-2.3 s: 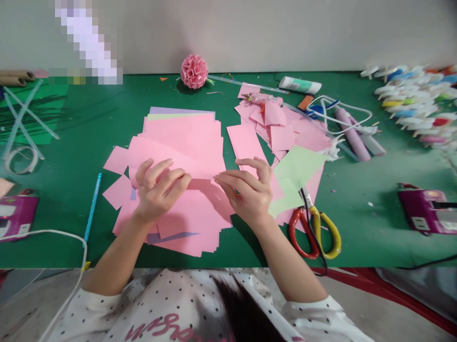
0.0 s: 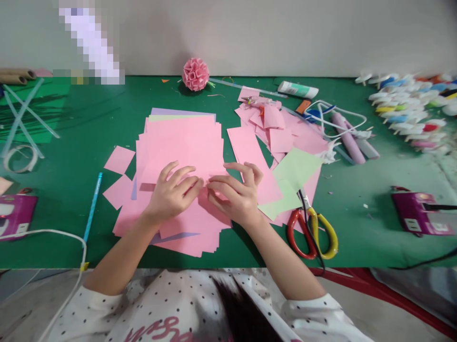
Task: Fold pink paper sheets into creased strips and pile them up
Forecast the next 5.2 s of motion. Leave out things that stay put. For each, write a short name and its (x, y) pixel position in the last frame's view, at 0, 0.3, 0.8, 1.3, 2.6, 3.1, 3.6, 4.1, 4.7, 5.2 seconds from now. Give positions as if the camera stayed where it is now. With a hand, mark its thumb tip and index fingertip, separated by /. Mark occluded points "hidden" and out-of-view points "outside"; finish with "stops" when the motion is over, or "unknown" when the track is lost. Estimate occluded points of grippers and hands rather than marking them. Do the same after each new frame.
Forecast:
pink paper sheet with lengthwise crease: (194, 179) (178, 163) (195, 174) (198, 170) (185, 161) (192, 171) (192, 171) (204, 166) (206, 166) (195, 162)
left hand: (196, 184)/(205, 185) (176, 172)/(185, 170) (194, 183)/(204, 183) (185, 179)/(191, 183) (186, 178)/(194, 177) (196, 187)/(205, 186) (194, 185)/(203, 186) (177, 176)/(183, 180) (174, 170)/(177, 164) (194, 181)/(192, 168)
right hand: (211, 184)/(210, 188) (246, 167)/(244, 171) (211, 180)/(208, 182) (222, 173)/(218, 177) (221, 176)/(223, 172) (209, 184)/(209, 186) (211, 185)/(209, 184) (245, 168)/(236, 175) (251, 167)/(250, 169) (218, 179)/(215, 170)

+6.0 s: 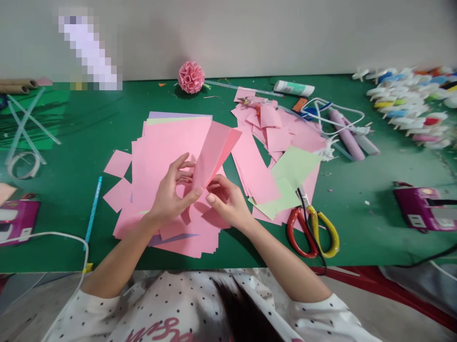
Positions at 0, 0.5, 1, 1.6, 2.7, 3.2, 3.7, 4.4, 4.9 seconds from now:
pink paper sheet with lengthwise crease: (211, 161) (220, 167) (207, 181) (199, 178) (189, 167) (192, 173) (192, 163) (195, 177) (198, 171)
left hand: (201, 192)/(189, 154) (202, 191)/(192, 156) (204, 194)/(190, 152) (192, 188)/(193, 173) (193, 180)/(193, 177) (196, 184)/(195, 185) (189, 174)/(190, 170) (192, 184)/(199, 185) (184, 179)/(192, 181)
right hand: (201, 196)/(202, 185) (207, 187)/(209, 187) (210, 183)/(210, 181) (228, 172)/(232, 159) (202, 189)/(210, 167) (198, 194)/(210, 161) (211, 181)/(212, 169) (210, 181)/(203, 181) (217, 177)/(214, 180)

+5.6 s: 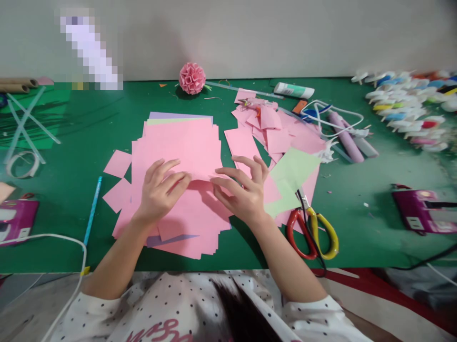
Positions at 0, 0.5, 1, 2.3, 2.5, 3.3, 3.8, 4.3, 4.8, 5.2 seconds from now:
pink paper sheet with lengthwise crease: (191, 171) (180, 162) (179, 161) (192, 165) (200, 171) (191, 171) (207, 192) (204, 192) (213, 204) (211, 209)
left hand: (185, 181)/(194, 180) (186, 181)/(195, 181) (185, 180)/(193, 179) (178, 180)/(185, 182) (174, 177)/(179, 178) (187, 187)/(184, 164) (194, 181)/(193, 164) (203, 185)/(198, 165) (204, 189)/(207, 169) (201, 185)/(204, 168)
right hand: (216, 180)/(212, 183) (223, 176)/(220, 181) (219, 178)/(217, 181) (237, 172)/(228, 179) (248, 167)/(241, 172) (225, 178)/(222, 171) (200, 199)/(199, 201) (213, 178)/(212, 199) (215, 180)/(226, 194) (202, 198)/(227, 203)

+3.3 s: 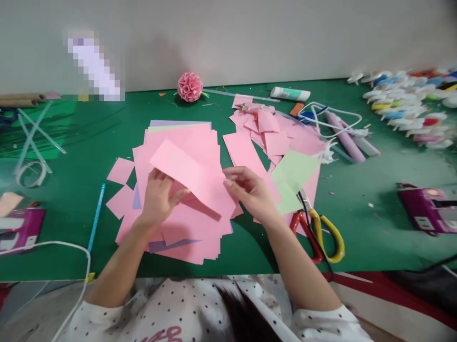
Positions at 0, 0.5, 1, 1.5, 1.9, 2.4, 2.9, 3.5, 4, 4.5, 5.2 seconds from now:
pink paper sheet with lengthwise crease: (191, 176) (208, 197) (205, 197) (214, 208) (212, 213) (188, 210) (201, 212) stops
left hand: (188, 192)/(185, 170) (194, 186)/(194, 169) (204, 190)/(198, 170) (205, 194)/(207, 173) (202, 190)/(205, 173) (193, 182)/(187, 161) (198, 187)/(186, 162) (197, 191)/(197, 174) stops
right hand: (225, 182)/(223, 175) (201, 204)/(200, 206) (213, 183)/(213, 203) (215, 184)/(227, 198) (203, 203)/(228, 207) (222, 177)/(217, 180) (223, 179)/(225, 180) (221, 181)/(223, 171) (222, 174)/(223, 164) (222, 176)/(223, 167) (223, 175)/(228, 166)

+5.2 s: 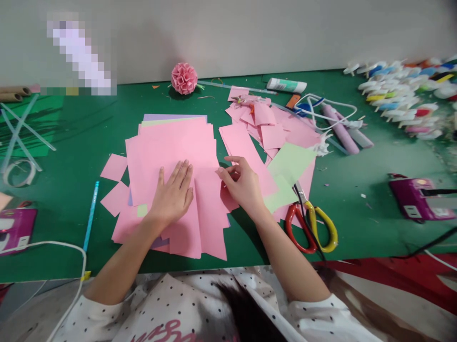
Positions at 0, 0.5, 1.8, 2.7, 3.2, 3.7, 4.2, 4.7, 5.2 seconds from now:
pink paper sheet with lengthwise crease: (198, 209) (195, 206) (195, 195) (199, 188) (194, 171) (194, 166) (193, 166) (192, 160) (192, 159)
left hand: (191, 187)/(192, 166) (193, 185)/(194, 174) (195, 185)/(192, 166) (195, 189)/(192, 168) (184, 179)/(187, 164) (190, 186)/(188, 165) unknown
right hand: (219, 169)/(224, 161) (219, 170)/(222, 158) (215, 177)/(223, 160) (224, 174)/(225, 159) (219, 175)/(222, 158) (219, 175)/(218, 161) (219, 177)/(217, 166) (215, 181)/(220, 164) (217, 180)/(218, 167)

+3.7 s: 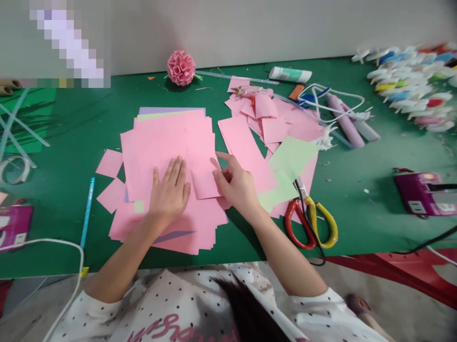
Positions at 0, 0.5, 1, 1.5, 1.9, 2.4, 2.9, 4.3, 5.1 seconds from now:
pink paper sheet with lengthwise crease: (191, 161) (190, 162) (188, 155) (188, 154) (187, 154) (187, 153) (188, 161) (247, 154) (247, 154)
flat pink paper sheet: hidden hidden hidden hidden hidden hidden hidden (176, 183) (193, 170)
right hand: (216, 171)/(215, 156) (217, 173)/(214, 161) (213, 176)/(218, 159) (214, 176)/(216, 162) (217, 176)/(219, 163) (207, 177)/(210, 162) (197, 186)/(201, 166) (195, 190)/(213, 155) (200, 187)/(206, 157)

